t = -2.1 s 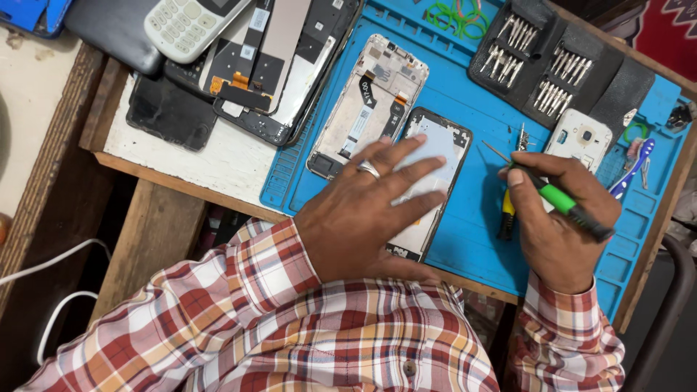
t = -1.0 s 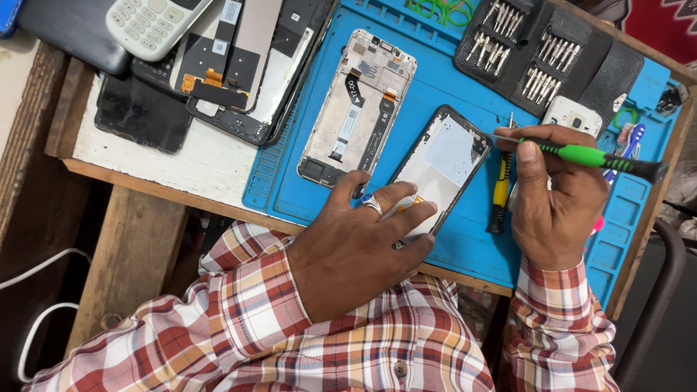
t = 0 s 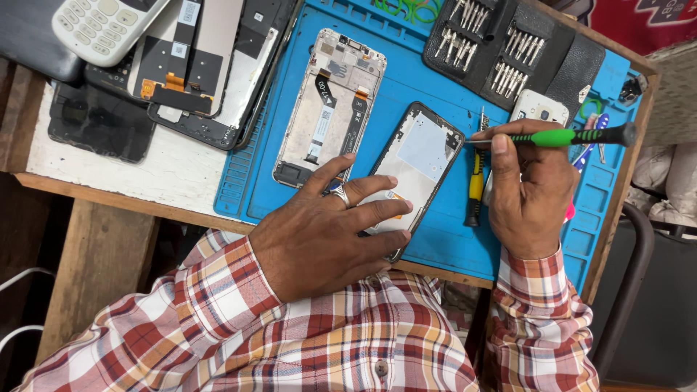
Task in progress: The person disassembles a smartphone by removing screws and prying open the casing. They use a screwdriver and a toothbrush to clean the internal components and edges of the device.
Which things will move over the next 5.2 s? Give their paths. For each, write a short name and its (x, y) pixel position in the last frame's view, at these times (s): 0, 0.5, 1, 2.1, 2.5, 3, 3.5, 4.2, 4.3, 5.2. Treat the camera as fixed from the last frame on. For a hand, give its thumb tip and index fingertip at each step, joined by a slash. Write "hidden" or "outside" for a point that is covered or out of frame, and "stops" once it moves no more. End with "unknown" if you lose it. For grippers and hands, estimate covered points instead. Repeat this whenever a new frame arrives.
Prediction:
green and black screwdriver: (550, 138) (534, 149) (545, 138) (543, 133) (531, 131) (555, 126) (552, 128) (543, 129) (541, 133) (541, 161)
right hand: (499, 136)/(500, 137) (486, 152)/(489, 148) (494, 142)/(496, 144) (492, 142)/(494, 145) (481, 140)/(488, 139) (504, 131)/(507, 133) (499, 131)/(503, 134) (496, 133)/(498, 134) (494, 137)/(494, 140) (490, 160)/(491, 155)

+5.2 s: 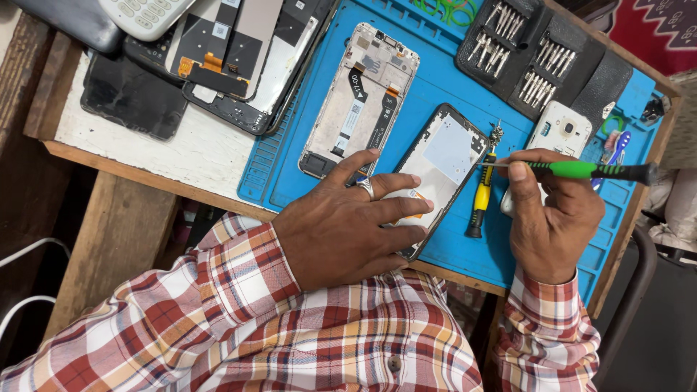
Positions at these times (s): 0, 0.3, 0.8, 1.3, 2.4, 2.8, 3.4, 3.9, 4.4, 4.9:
black phone frame with orange flex cable: (432, 179) (433, 179) (434, 179) (433, 179) (433, 179) (437, 179) (439, 171) (431, 160) (432, 160) (437, 159)
green and black screwdriver: (568, 170) (563, 174) (541, 169) (539, 164) (522, 173) (590, 180) (517, 215) (541, 211) (535, 207) (521, 206)
yellow and black screwdriver: (484, 187) (484, 187) (467, 192) (468, 192) (468, 192) (468, 192) (487, 192) (479, 174) stops
left hand: (404, 272)/(414, 238) (405, 271)/(414, 238) (404, 270)/(413, 238) (403, 269)/(415, 238) (404, 270)/(413, 237) (407, 270)/(415, 235) (411, 257)/(415, 221) (415, 252)/(413, 215) (414, 253)/(413, 217) (419, 249)/(419, 213)
right hand: (516, 165)/(517, 160) (512, 167)/(514, 158) (492, 175)/(495, 171) (492, 171)/(496, 170) (476, 184)/(479, 178) (525, 180)/(519, 177) (489, 226)/(482, 216) (496, 201)/(495, 187) (492, 200)/(491, 186) (479, 203)/(474, 195)

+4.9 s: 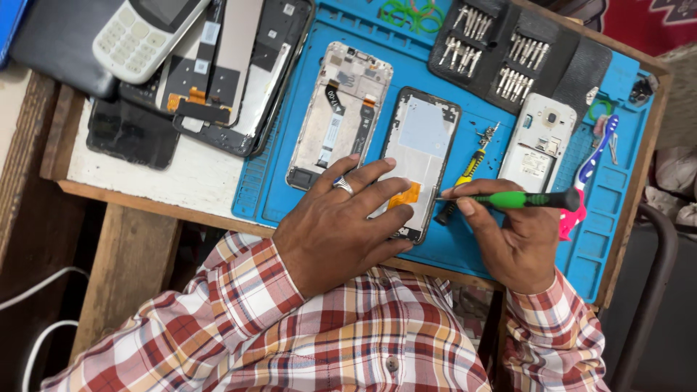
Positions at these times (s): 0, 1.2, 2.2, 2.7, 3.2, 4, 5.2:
green and black screwdriver: (506, 200) (492, 190) (485, 187) (466, 196) (474, 193) (527, 224) (457, 295)
left hand: (407, 250)/(404, 216) (414, 250)/(408, 214) (410, 249)/(406, 213) (409, 249)/(408, 212) (408, 248)/(407, 211) (404, 251)/(399, 220) (422, 246)/(423, 211)
right hand: (466, 201)/(461, 194) (457, 202)/(455, 196) (454, 203)/(452, 197) (439, 220)/(442, 215) (446, 213)/(444, 206) (481, 221)/(477, 217) (433, 309)/(453, 252)

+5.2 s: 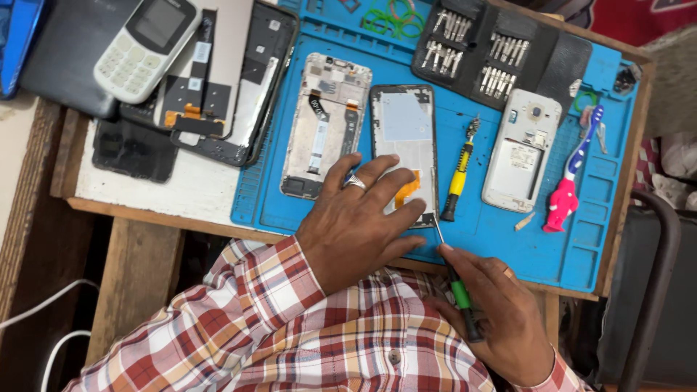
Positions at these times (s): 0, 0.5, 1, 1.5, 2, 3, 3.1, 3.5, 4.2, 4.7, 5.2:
black phone frame with orange flex cable: (404, 156) (403, 153) (410, 155) (419, 154) (420, 156) (417, 153) stops
green and black screwdriver: (457, 289) (460, 292) (456, 289) (457, 278) (457, 259) (455, 204) (450, 176) (450, 159) (466, 153) (491, 142) (451, 149)
left hand: (416, 242)/(414, 208) (413, 236)/(418, 210) (427, 233)/(429, 203) (431, 237)/(432, 206) (429, 235)/(431, 204) stops
right hand: (436, 304)/(449, 246) (455, 285)/(452, 255) (449, 279)/(455, 246) (447, 257)/(460, 225) (452, 239)/(461, 206) (446, 184)/(454, 150) (446, 160)/(452, 128) (445, 142)/(449, 116) (455, 141)/(454, 113) (471, 137)/(464, 107) (434, 152)/(428, 113)

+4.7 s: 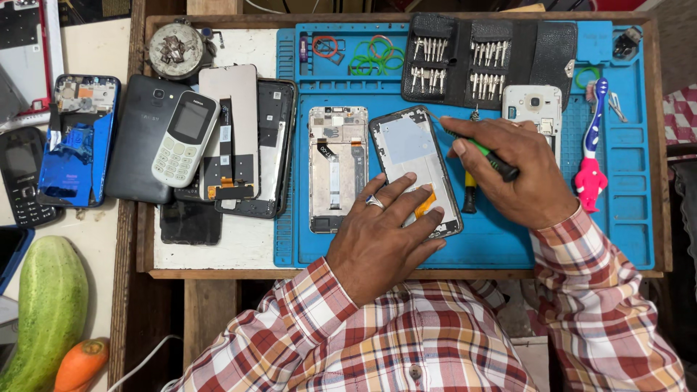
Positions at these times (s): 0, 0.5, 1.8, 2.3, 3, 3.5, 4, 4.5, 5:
green and black screwdriver: (479, 149) (442, 163) (519, 253) (527, 270) (495, 291) (458, 276) (450, 262) (443, 231) (506, 154)
left hand: (440, 248)/(436, 217) (439, 248)/(436, 218) (435, 248)/(433, 218) (438, 250)/(436, 220) (435, 249)/(431, 221) (434, 251)/(430, 222) (429, 248)/(428, 223) (428, 252)/(425, 221) (429, 254)/(422, 227)
right hand: (458, 149)/(446, 124) (428, 170)/(413, 137) (505, 252)/(486, 238) (513, 263)/(493, 249) (468, 283)/(476, 271) (444, 258)/(449, 251) (439, 252)/(455, 263) (435, 223)/(448, 230) (501, 126)/(497, 147)

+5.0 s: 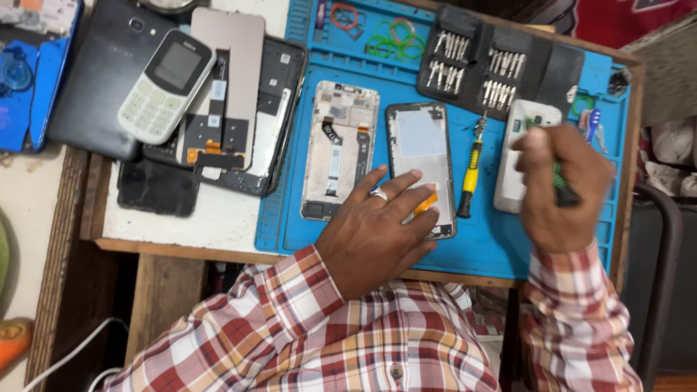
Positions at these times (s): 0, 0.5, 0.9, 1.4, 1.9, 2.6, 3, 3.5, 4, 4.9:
black phone frame with orange flex cable: (420, 170) (429, 173) (432, 170) (457, 198) (452, 232) (413, 143) (422, 151) (422, 151) (435, 162) (416, 151)
green and black screwdriver: (550, 163) (540, 200) (503, 224) (527, 230) (533, 230) (475, 217) (447, 198) hidden hidden hidden
yellow and black screwdriver: (473, 171) (473, 171) (496, 169) stops
pink and blue toothbrush: (590, 133) (590, 133) (590, 133) (590, 133) (590, 133) (590, 133) (602, 166) (634, 157) (533, 180) (482, 245)
left hand: (430, 249)/(428, 221) (422, 169)/(445, 143) (452, 164)/(436, 98) (504, 143)/(497, 115) (489, 195)/(488, 140) (383, 151)/(437, 147) (378, 147)/(446, 150) (378, 150)/(437, 151) (389, 158)/(443, 165) (371, 152)/(427, 152)
right hand: (534, 133)/(520, 154) (509, 197)/(518, 191) (450, 232)/(483, 214) (484, 224)/(498, 219) (489, 222)/(506, 219) (475, 219)/(475, 187) (594, 173)/(627, 146) (623, 165)/(638, 147) (524, 189)/(541, 160) (494, 266)/(474, 234)

